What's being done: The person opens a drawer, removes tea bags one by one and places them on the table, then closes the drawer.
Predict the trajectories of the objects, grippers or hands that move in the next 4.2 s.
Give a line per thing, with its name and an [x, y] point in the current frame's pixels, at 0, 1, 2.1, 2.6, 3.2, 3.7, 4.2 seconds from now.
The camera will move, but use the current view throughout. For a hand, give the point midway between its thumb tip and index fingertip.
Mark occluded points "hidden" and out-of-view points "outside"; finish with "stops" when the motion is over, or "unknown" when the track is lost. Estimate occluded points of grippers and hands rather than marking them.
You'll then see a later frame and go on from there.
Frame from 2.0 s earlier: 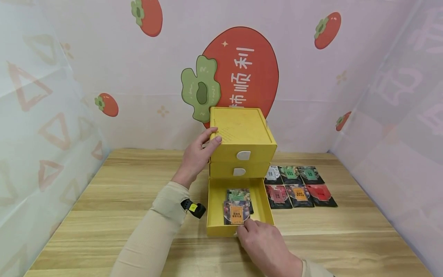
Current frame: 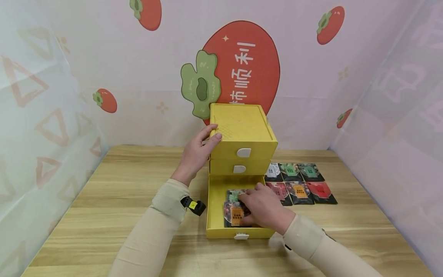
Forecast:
orange-label tea bag: [237, 215] [238, 215] [287, 193] [290, 217] [289, 221] stops
right hand: [236, 212] [241, 213] [292, 191] [295, 213] stops

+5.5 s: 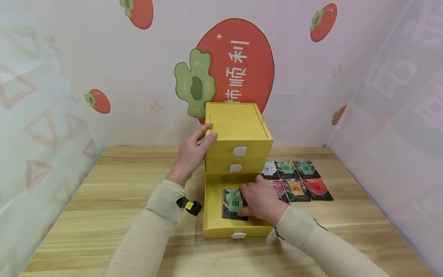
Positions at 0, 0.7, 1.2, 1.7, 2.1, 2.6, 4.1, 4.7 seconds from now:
green-label tea bag: [235, 204] [233, 205] [235, 205] [237, 201] [248, 189] [279, 185] [309, 215] [308, 215]
right hand: [239, 207] [240, 205] [241, 204] [243, 204] [254, 191] [286, 182] [313, 210] [312, 211]

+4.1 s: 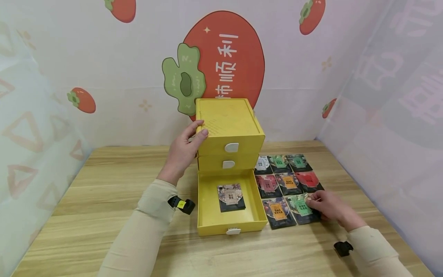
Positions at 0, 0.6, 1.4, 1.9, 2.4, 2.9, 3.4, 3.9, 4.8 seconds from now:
right hand: [306, 204] [306, 204] [306, 204] [293, 192] [254, 186] [235, 192] [229, 198] [229, 193] [241, 193]

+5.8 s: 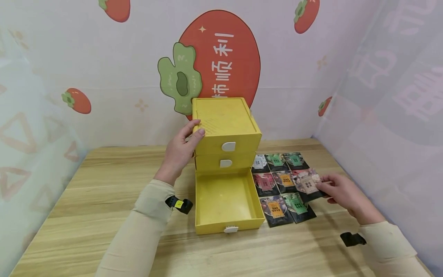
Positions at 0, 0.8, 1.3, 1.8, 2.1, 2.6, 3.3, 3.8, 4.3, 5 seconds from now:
beige-label tea bag: [309, 185] [322, 202] stops
right hand: [314, 184] [327, 204] [327, 205] [327, 206] [327, 206] [328, 205] [322, 190] [293, 189] [253, 204] [233, 225]

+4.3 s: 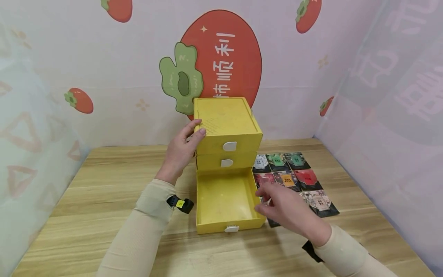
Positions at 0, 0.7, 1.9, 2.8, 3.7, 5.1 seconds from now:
yellow plastic drawer: [230, 204] [229, 204] [230, 200] [229, 190] [226, 182] [224, 176]
right hand: [254, 204] [233, 225] [232, 227] [232, 204] [226, 185] [225, 180]

